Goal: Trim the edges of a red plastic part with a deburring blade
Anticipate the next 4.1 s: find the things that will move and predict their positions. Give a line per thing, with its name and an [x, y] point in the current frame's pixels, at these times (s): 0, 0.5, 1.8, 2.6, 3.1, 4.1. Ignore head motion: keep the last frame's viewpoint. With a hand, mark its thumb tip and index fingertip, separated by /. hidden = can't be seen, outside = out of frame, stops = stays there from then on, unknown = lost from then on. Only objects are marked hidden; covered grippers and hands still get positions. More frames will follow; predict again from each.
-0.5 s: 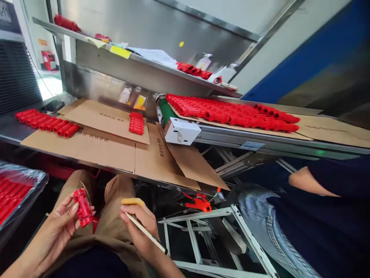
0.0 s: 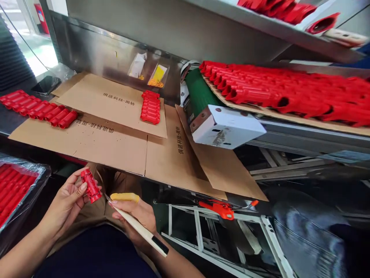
red plastic tube part: [91, 185] [93, 179] [89, 177] [89, 174] [90, 174] [94, 174]
cream-handled deburring knife: [139, 227] [125, 213] [123, 220] [128, 210] [129, 210] [132, 212]
left hand: [90, 181]/[90, 168] [92, 172]/[91, 167] [89, 172]/[86, 165] [90, 173]/[81, 167] [90, 174]/[81, 168] [94, 168]/[87, 164]
right hand: [114, 214]/[110, 204] [102, 204]/[97, 193] [100, 203]/[97, 195] [107, 195]/[104, 183] [108, 194]/[104, 182] [110, 191]/[106, 186]

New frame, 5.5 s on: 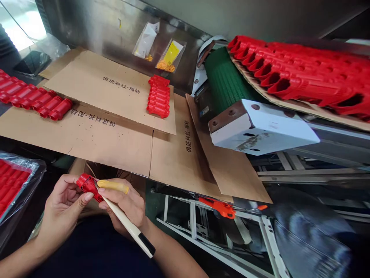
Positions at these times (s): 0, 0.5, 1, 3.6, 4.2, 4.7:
red plastic tube part: [90, 188] [91, 187] [94, 191] [97, 195] [87, 183] [88, 186]
cream-handled deburring knife: [127, 222] [128, 224] [142, 215] [134, 264] [140, 237] [138, 232]
left hand: [92, 189]/[86, 184] [93, 189]/[87, 184] [90, 189]/[84, 177] [100, 183]/[110, 179] [90, 186]/[84, 166] [91, 189]/[84, 168]
right hand: [102, 203]/[97, 192] [102, 202]/[98, 191] [116, 194]/[113, 185] [91, 257]/[80, 250] [114, 210]/[109, 200] [110, 208]/[105, 199]

